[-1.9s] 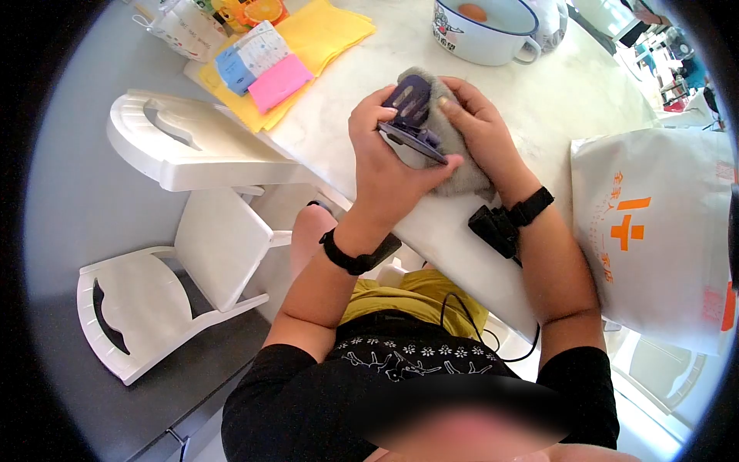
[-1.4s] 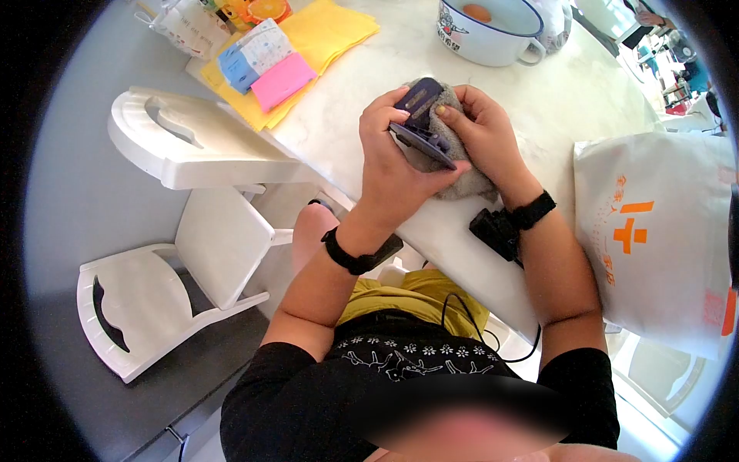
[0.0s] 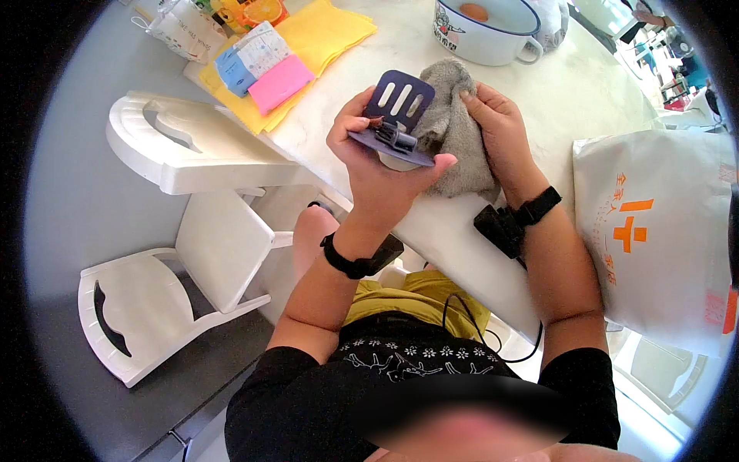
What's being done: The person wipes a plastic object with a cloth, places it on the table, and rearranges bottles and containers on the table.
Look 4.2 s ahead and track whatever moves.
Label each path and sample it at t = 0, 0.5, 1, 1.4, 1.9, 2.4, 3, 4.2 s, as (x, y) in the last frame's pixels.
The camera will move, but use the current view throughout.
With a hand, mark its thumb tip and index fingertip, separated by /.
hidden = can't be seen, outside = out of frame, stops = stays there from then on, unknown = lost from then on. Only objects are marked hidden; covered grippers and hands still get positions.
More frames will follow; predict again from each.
dark blue plastic phone stand: (395, 120) (392, 113) (409, 122) (432, 144) (430, 137) (437, 147) (436, 140) (432, 138)
left hand: (452, 163)/(364, 116) (446, 153)/(359, 102) (454, 159)/(384, 100) (464, 178)/(424, 116) (466, 177)/(420, 116) (466, 180)/(432, 121) (468, 179)/(424, 121) (466, 179)/(418, 118)
right hand: (463, 92)/(445, 88) (467, 86)/(443, 84) (481, 82)/(460, 75) (444, 111)/(432, 102) (460, 103)/(434, 95) (451, 103)/(433, 96) (471, 98)/(445, 91) (476, 98)/(451, 89)

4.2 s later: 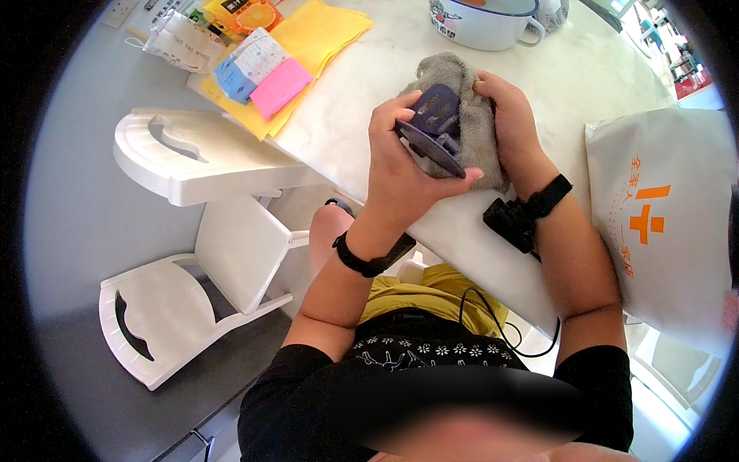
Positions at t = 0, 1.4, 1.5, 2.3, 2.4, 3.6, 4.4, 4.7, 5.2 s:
gray cleaning cloth: (471, 120) (469, 136) (466, 138) (472, 122) (471, 124) (466, 130) (460, 130) (455, 128) (465, 120)
right hand: (476, 85)/(451, 78) (456, 89)/(435, 84) (444, 98)/(432, 95) (476, 82)/(453, 77) (473, 82)/(447, 78) (462, 94)/(437, 81) (443, 97)/(440, 78) (437, 109)/(437, 84) (459, 80)/(448, 73)

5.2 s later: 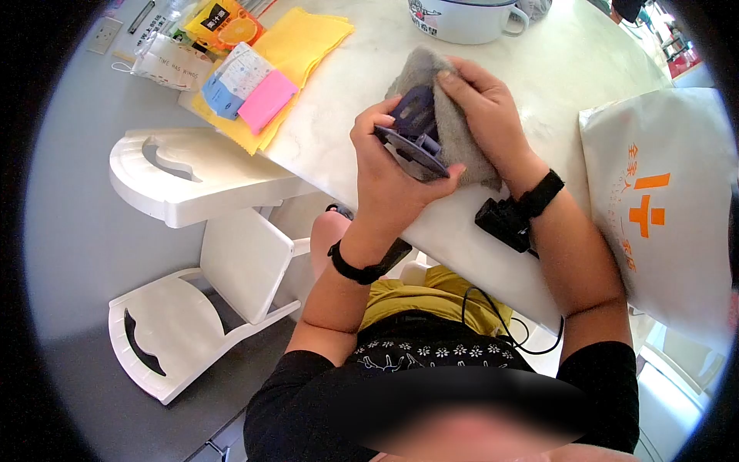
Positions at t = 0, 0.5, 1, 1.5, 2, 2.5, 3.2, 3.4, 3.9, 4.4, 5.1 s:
dark blue plastic phone stand: (413, 134) (414, 142) (412, 135) (412, 130) (402, 136) (405, 128) (402, 131) (404, 128) (394, 137) (400, 134) (422, 147)
gray cleaning cloth: (450, 119) (431, 109) (435, 120) (459, 110) (428, 111) (445, 132) (439, 137) (443, 135) (437, 126) (440, 132) (439, 123)
left hand: (457, 168)/(394, 118) (455, 167)/(393, 111) (457, 168)/(396, 114) (455, 166)/(387, 111) (448, 162)/(383, 117) (452, 165)/(383, 118) (450, 164)/(382, 124) (452, 165)/(383, 125) (454, 168)/(371, 130) (458, 168)/(378, 129) (466, 178)/(409, 120)
right hand: (440, 79)/(430, 72) (421, 115)/(408, 76) (428, 107)/(414, 74) (476, 65)/(457, 60) (417, 121)/(417, 82) (439, 99)/(430, 71) (433, 113)/(412, 74) (440, 102)/(422, 72) (440, 97)/(421, 61) (431, 91)/(426, 95) (431, 92)/(426, 82)

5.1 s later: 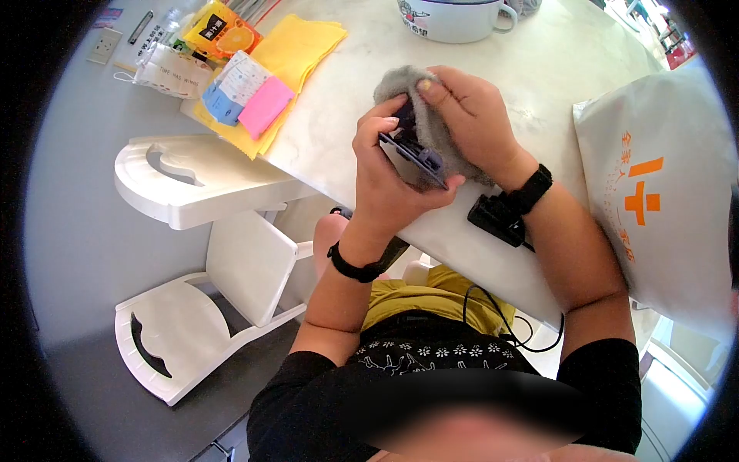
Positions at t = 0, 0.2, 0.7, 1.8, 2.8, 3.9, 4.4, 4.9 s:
dark blue plastic phone stand: (412, 146) (396, 139) (340, 153) (388, 144) (387, 142) (393, 142) (389, 155) (393, 156)
gray cleaning cloth: (430, 121) (448, 113) (438, 117) (438, 144) (436, 137) (443, 118) (415, 126) (425, 126)
left hand: (459, 175)/(397, 119) (455, 190)/(369, 112) (278, 184)/(343, 85) (315, 115)/(400, 99) (326, 116)/(396, 100) (336, 102)/(414, 106) (327, 105)/(412, 104) (323, 110)/(414, 107)
right hand: (420, 91)/(416, 82) (466, 55)/(439, 55) (454, 58)/(425, 63) (404, 121)/(386, 86) (427, 110)/(398, 76) (442, 78)/(439, 67) (405, 142)/(396, 103) (419, 130)/(398, 110)

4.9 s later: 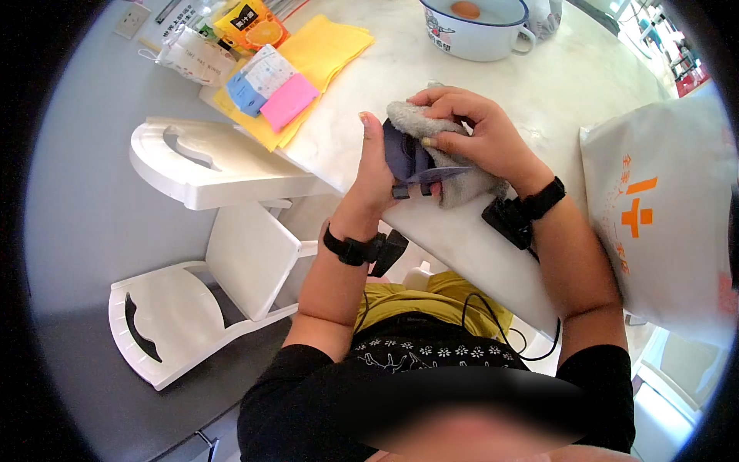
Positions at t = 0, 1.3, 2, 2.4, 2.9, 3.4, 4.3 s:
dark blue plastic phone stand: (413, 159) (426, 162) (425, 156) (419, 151) (371, 125) (375, 119) (398, 118)
gray cleaning cloth: (445, 135) (450, 141) (447, 125) (457, 125) (467, 123) stops
left hand: (354, 110)/(435, 116) (397, 111)/(444, 129) (399, 114)/(448, 129) (372, 109)/(440, 121) (336, 106)/(401, 94) (334, 107)/(396, 92) (331, 108)/(405, 95)
right hand: (439, 138)/(422, 118) (435, 130)/(421, 111) (450, 106)/(428, 105) (455, 88)/(437, 90) (486, 70)/(466, 72) (474, 79)/(456, 80) (488, 72)/(446, 76)

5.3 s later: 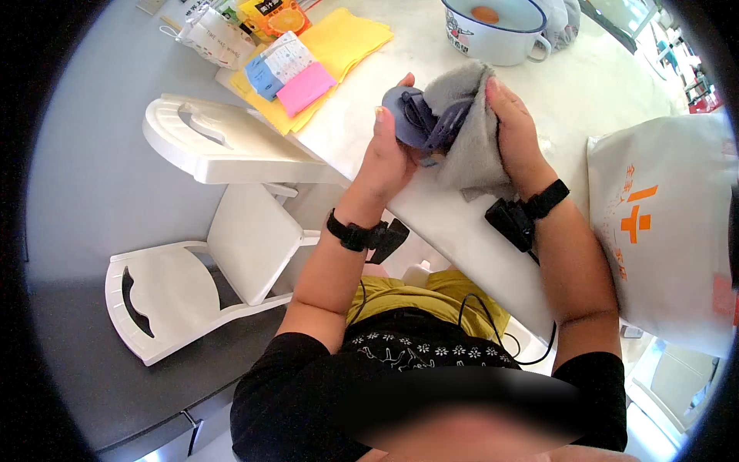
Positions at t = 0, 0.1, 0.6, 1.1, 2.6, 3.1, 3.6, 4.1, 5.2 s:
dark blue plastic phone stand: (424, 120) (417, 125) (433, 163) (441, 162) (402, 127) (405, 124) (408, 129) (390, 122) (396, 124)
gray cleaning cloth: (472, 129) (476, 122) (447, 131) (465, 136) (455, 147) (462, 155) (462, 155) (465, 157) (465, 162)
left hand: (368, 100)/(417, 81) (354, 102)/(414, 79) (387, 99)/(447, 116) (429, 124)/(461, 133) (358, 110)/(407, 95) (359, 106)/(419, 87) (374, 108)/(428, 99) (339, 112)/(397, 82) (342, 108)/(400, 85)
right hand: (482, 84)/(453, 86) (505, 70)/(467, 70) (435, 142)/(428, 131) (458, 104)/(453, 93) (439, 123)/(428, 105) (442, 130)/(436, 116) (444, 113)/(442, 98) (446, 124)/(442, 111) (448, 133)/(439, 125)

